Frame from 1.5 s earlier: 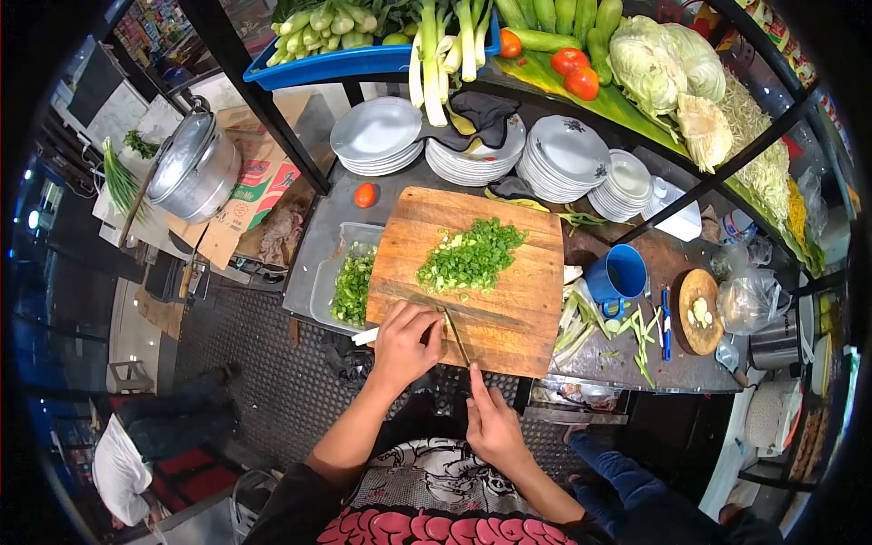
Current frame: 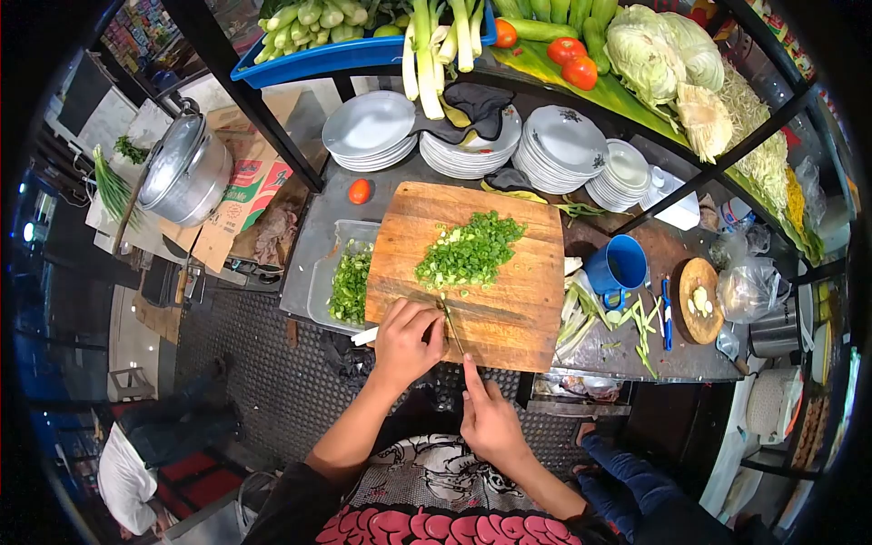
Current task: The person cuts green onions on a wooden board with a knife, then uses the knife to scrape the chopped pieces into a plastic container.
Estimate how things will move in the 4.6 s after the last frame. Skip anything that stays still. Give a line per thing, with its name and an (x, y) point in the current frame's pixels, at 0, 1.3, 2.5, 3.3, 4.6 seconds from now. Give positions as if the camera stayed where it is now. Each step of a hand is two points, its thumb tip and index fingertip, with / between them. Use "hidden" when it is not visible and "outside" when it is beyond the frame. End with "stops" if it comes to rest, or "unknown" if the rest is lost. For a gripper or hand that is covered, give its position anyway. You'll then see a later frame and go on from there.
right hand: (466, 401)/(471, 353) (464, 398)/(467, 348) (473, 404)/(473, 363) (475, 411)/(479, 370) (467, 408)/(468, 363)

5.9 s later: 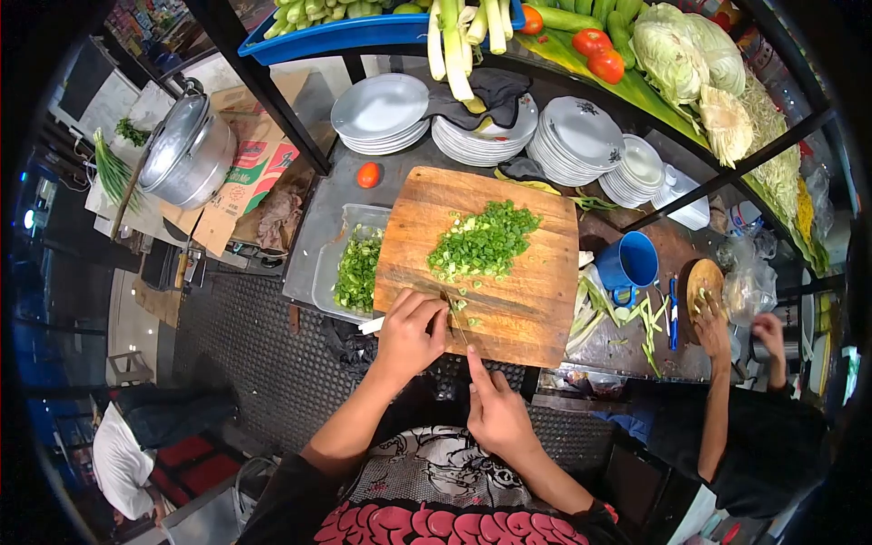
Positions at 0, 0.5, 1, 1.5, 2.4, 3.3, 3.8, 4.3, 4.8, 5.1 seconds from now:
kitchen knife: (462, 334) (480, 354) (458, 329) (492, 365) (520, 354) (510, 326) (490, 320) (469, 337) (457, 324) (454, 323)
right hand: (474, 395)/(473, 347) (487, 411)/(491, 368) (468, 395)/(470, 345) (504, 418)/(507, 378) (526, 390)/(528, 353) (561, 340)/(538, 316) (519, 371)/(513, 326) (488, 394)/(483, 350) (478, 394)/(473, 337) (472, 393)/(468, 336)

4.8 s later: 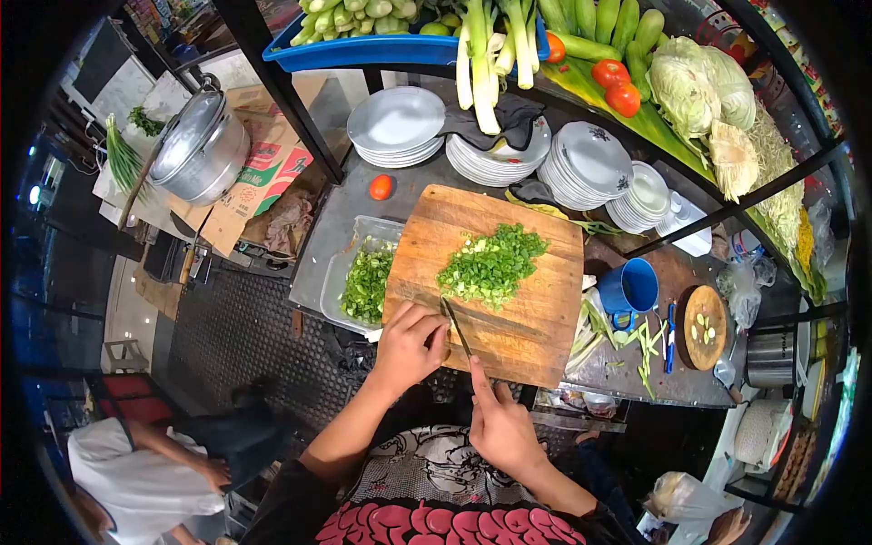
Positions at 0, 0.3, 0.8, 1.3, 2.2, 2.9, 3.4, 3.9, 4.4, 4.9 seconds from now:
kitchen knife: (463, 342) (460, 341) (495, 377) (469, 367) (470, 362) (455, 356) (472, 353) (463, 346) (459, 343) (456, 341)
green onion stalk: (407, 327) (409, 329) (411, 331) (405, 334) (396, 326) (385, 326) (387, 327) (403, 331) hidden hidden
left hand: (442, 327)/(443, 323) (444, 327)/(444, 322) (444, 326)/(444, 320) (436, 329)/(437, 323) (428, 319)/(429, 315) (415, 315)/(416, 309) (416, 315)/(416, 311) (437, 327)/(438, 323) unknown
right hand: (479, 409)/(478, 356) (473, 408)/(473, 354) (503, 432)/(506, 394) (480, 424)/(481, 383) (484, 423)/(484, 383) (475, 408)/(471, 370) (486, 402)/(487, 364) (473, 401)/(476, 358) (470, 403)/(474, 355) (467, 402)/(470, 354)

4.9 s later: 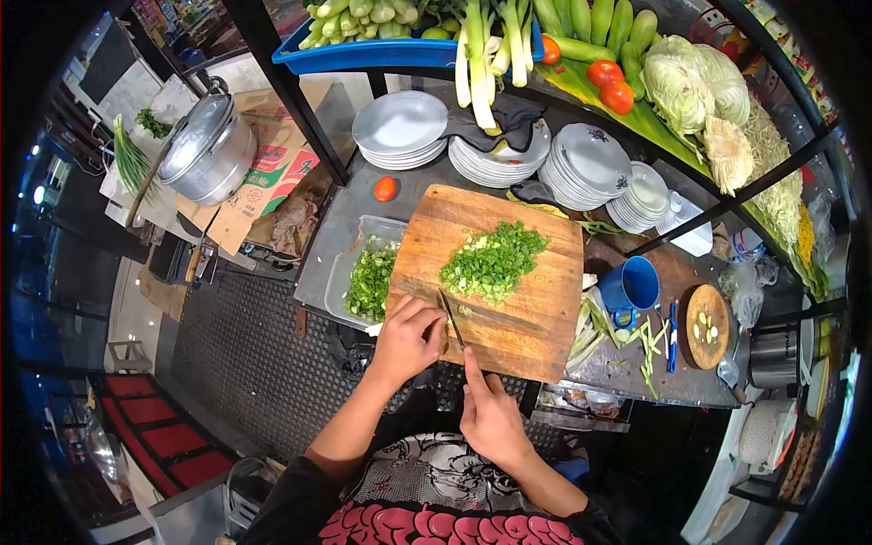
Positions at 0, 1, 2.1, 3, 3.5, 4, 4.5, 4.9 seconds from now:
kitchen knife: (458, 335) (470, 354) (459, 340) (462, 346) (457, 338) (478, 363) (464, 353) (462, 352)
right hand: (468, 396)/(471, 347) (479, 413)/(481, 369) (472, 398)/(471, 354) (472, 401)/(474, 360) (470, 396)/(469, 352) (486, 417)/(488, 380) (475, 407)/(475, 369) (470, 410)/(473, 367)

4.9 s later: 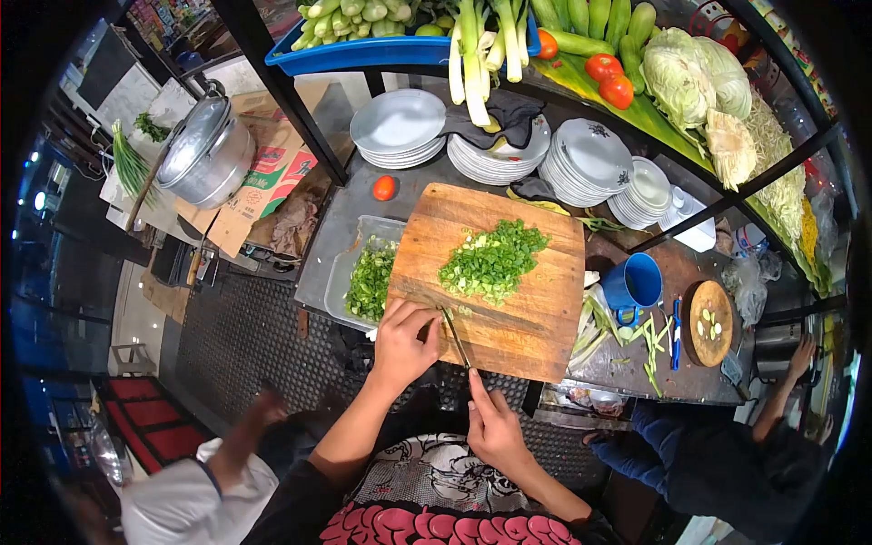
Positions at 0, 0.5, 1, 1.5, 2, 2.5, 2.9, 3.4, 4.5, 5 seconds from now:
kitchen knife: (462, 353) (475, 371) (463, 353) (463, 355) (461, 354) (453, 340) (470, 364) (458, 350) (459, 352) (471, 353)
right hand: (471, 410)/(473, 368) (490, 426)/(489, 388) (472, 410)/(473, 369) (476, 414)/(475, 372) (470, 408)/(471, 370) (467, 397)/(465, 355) (479, 414)/(481, 379) (470, 407)/(470, 364) (467, 406)/(470, 369) (481, 406)/(483, 367)

